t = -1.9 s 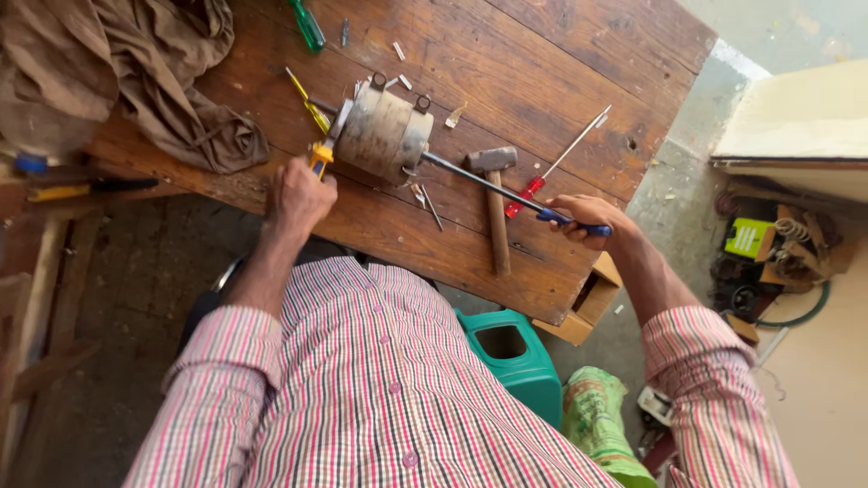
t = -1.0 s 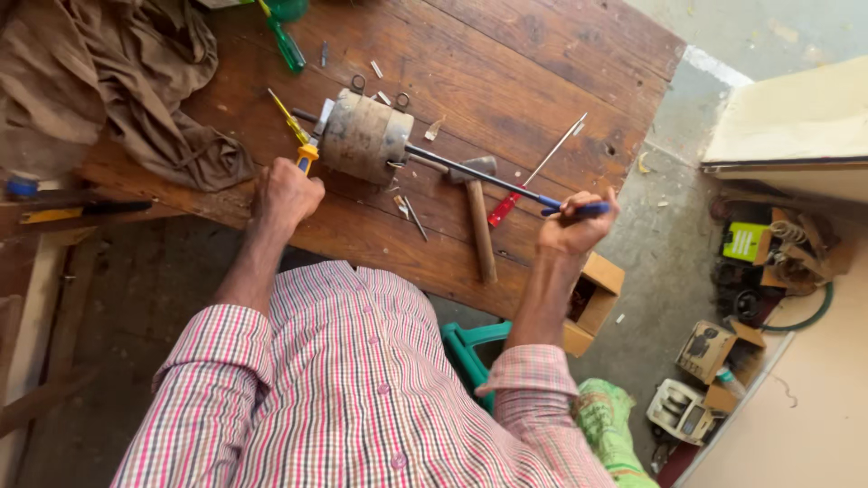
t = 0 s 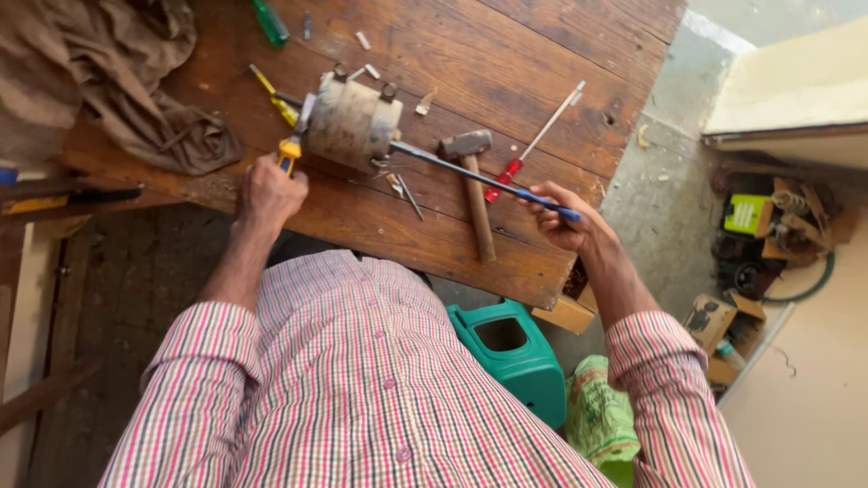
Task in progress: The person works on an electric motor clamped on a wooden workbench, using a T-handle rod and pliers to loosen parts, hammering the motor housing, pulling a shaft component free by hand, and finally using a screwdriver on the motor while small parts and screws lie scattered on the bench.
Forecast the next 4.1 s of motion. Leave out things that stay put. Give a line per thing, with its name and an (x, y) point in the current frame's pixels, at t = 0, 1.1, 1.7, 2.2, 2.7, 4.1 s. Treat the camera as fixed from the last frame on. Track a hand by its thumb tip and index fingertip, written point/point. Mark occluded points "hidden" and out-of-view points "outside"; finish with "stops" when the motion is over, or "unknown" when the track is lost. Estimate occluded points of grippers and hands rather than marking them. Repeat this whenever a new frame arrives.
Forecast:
blue T-handle socket wrench: (486, 180) (490, 172) (497, 166) (492, 167) (493, 171) (479, 169)
yellow-handled pliers: (290, 146) (295, 121) stops
left hand: (298, 172)/(282, 172) (293, 154)/(279, 150) (297, 158)/(280, 152) (291, 156)/(278, 152) stops
right hand: (534, 192)/(523, 198) (566, 176)/(558, 177) (538, 195)/(558, 186) (606, 174)/(582, 193) (531, 195)/(538, 181) (552, 198)/(532, 198)

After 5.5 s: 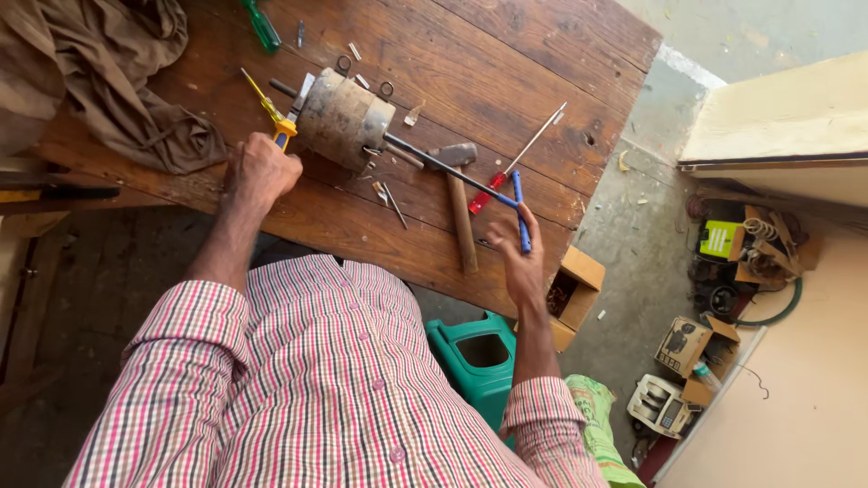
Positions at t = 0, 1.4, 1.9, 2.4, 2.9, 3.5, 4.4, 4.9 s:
blue T-handle socket wrench: (468, 180) (505, 201) (523, 205) (512, 199) stops
yellow-handled pliers: (286, 126) (279, 130) (244, 157) (213, 159) stops
long thin metal bolt: hidden hidden hidden hidden hidden hidden (224, 45) (281, 115)
left hand: (284, 158)/(270, 157) (280, 154)/(262, 141) (259, 170)/(237, 163) (306, 101)/(303, 95) (308, 105)/(311, 96) (313, 94)/(305, 105) (158, 22)/(166, 37) (196, 73)/(209, 98)
right hand: (501, 238)/(517, 210) (535, 233)/(553, 229) (537, 241)/(548, 235) (409, 159)/(407, 159) (389, 146)/(388, 146) (389, 148)/(387, 153) (410, 162)/(412, 151) (364, 156)/(369, 134)

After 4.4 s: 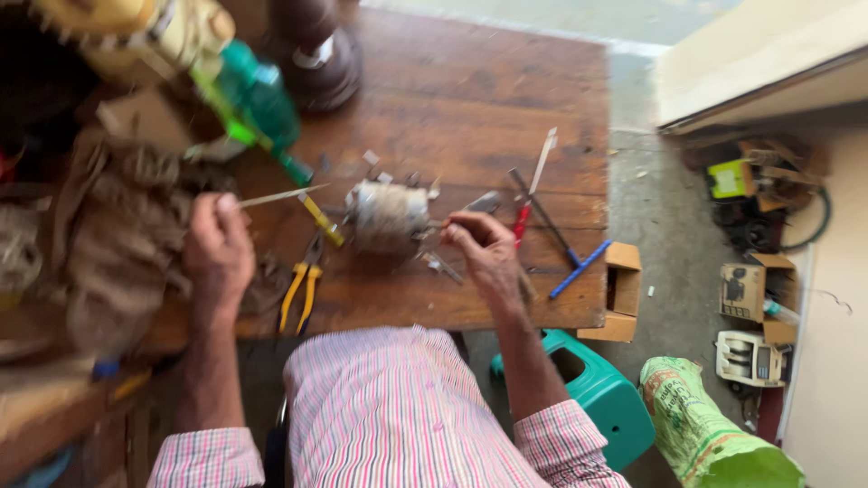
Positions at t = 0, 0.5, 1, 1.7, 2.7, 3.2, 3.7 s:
long thin metal bolt: (278, 197) (363, 237) (361, 247) (363, 256) (248, 457) outside outside
left hand: (229, 200)/(234, 208) (300, 234)/(308, 247) (298, 242)/(305, 254) (294, 263)/(310, 276) outside outside outside
right hand: (453, 229)/(451, 219) (433, 243)/(431, 225) (429, 257)/(428, 232) (432, 255)/(429, 235) (318, 391)/(304, 376) outside/(221, 482) outside

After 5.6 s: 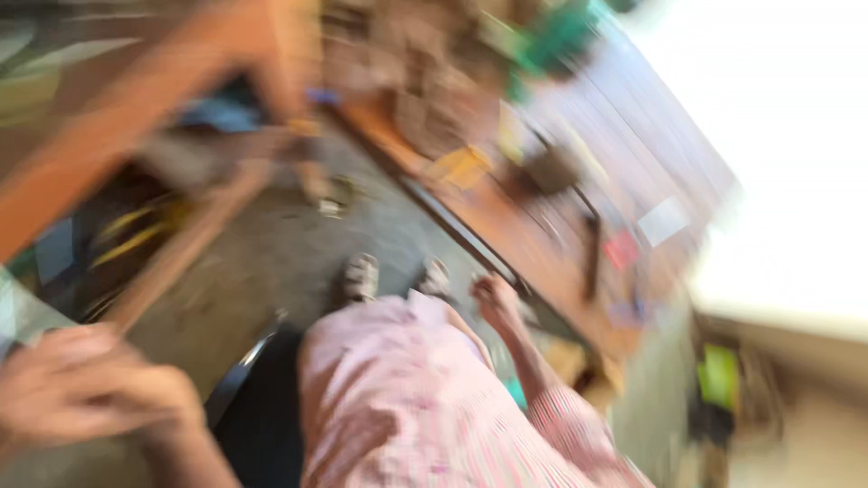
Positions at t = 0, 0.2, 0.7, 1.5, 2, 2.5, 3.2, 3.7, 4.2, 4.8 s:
wooden-handled hammer: (594, 251) (594, 251) (594, 251) (594, 251) (594, 251) (594, 257) (576, 314) (557, 292) (564, 299) (568, 263)
left hand: (178, 303)/(152, 304) (388, 292)/(383, 273) (499, 253)/(503, 238) (511, 171)/(507, 162) (511, 176)/(507, 175) (468, 172)/(460, 173) (426, 141)/(428, 125) (510, 162)/(504, 160) (513, 161)/(501, 163) (511, 155)/(498, 160)
right hand: (475, 282)/(470, 288) (495, 322)/(486, 324) (517, 330)/(516, 324) (533, 228)/(550, 217) (532, 231)/(549, 221) (577, 281)/(595, 285) (549, 306)/(545, 308) (531, 299)/(530, 304) (544, 305)/(540, 310) (541, 270)/(539, 277)

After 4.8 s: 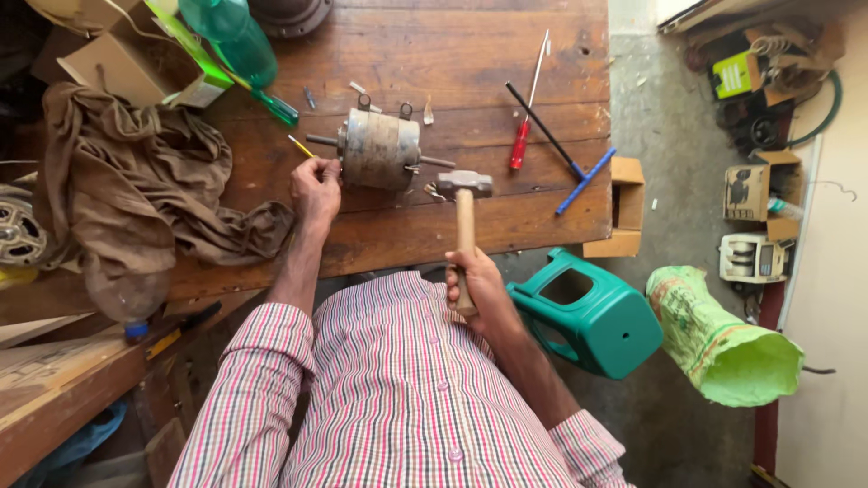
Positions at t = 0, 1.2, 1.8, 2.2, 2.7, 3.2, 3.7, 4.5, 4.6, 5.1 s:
cylindrical metal electric motor: (380, 150) (388, 167) (390, 172) (391, 173) (393, 145) (393, 129) (392, 124) (395, 120) (392, 121) (398, 126)
wooden-handled hammer: (465, 233) (362, 181) (402, 166) (447, 181) (480, 255) (394, 239) (426, 209) (524, 243) (521, 242) (450, 240)
left hand: (339, 156)/(335, 170) (369, 209)/(363, 210) (364, 206)/(361, 206) (362, 201)/(359, 204) (354, 151)/(350, 161) (352, 109)/(347, 122) (351, 104)/(342, 116) (328, 102)/(324, 117) (326, 107)/(325, 123) (343, 131)/(337, 141)
right hand: (450, 255)/(455, 259) (399, 230)/(417, 220) (415, 208)/(435, 205) (462, 228)/(475, 241) (496, 296)/(510, 288) (436, 269)/(449, 259) (462, 250)/(477, 241) (521, 273)/(531, 276) (520, 272)/(532, 271) (479, 276)/(488, 265)

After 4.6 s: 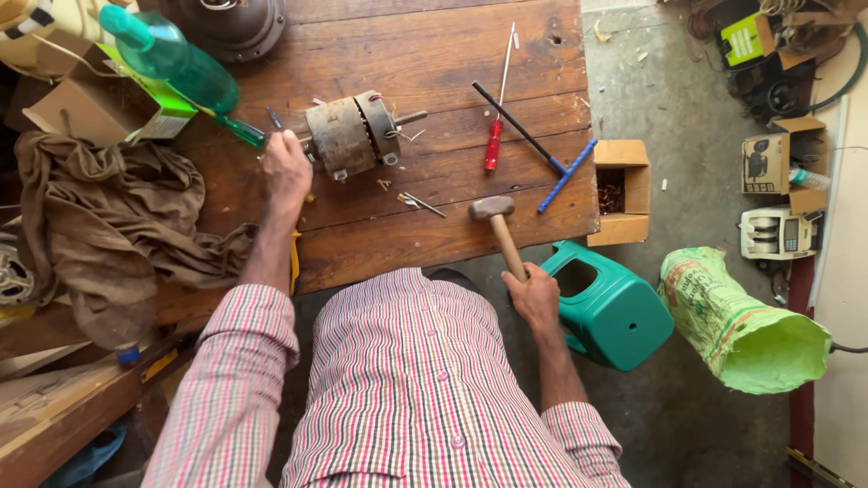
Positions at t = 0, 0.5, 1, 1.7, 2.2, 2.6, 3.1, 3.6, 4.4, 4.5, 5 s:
cylindrical metal electric motor: (350, 136) (354, 141) (359, 138) (390, 171) (396, 176) (400, 173) (383, 157) (369, 138) (361, 126) (360, 125) (366, 121)
wooden-handled hammer: (505, 241) (422, 247) (409, 215) (387, 214) (399, 174) (378, 219) (445, 248) (393, 258) (468, 154) (428, 197) (454, 179)
left hand: (291, 125)/(293, 140) (308, 148)/(306, 157) (322, 169)/(319, 174) (375, 225)/(370, 231) (376, 230)/(372, 232) (373, 229)/(371, 228) (359, 200)/(355, 202) (332, 156)/(332, 168) (323, 144)/(320, 150) (319, 141)/(316, 149) (334, 152)/(330, 161)
right hand: (504, 273)/(519, 270) (453, 283)/(463, 270) (434, 252)/(446, 245) (416, 259)/(428, 246) (407, 216)/(424, 210) (407, 265)/(420, 254) (457, 290)/(469, 277) (430, 297)/(440, 284) (489, 211)/(496, 197) (466, 237)/(470, 219) (472, 217)/(481, 206)

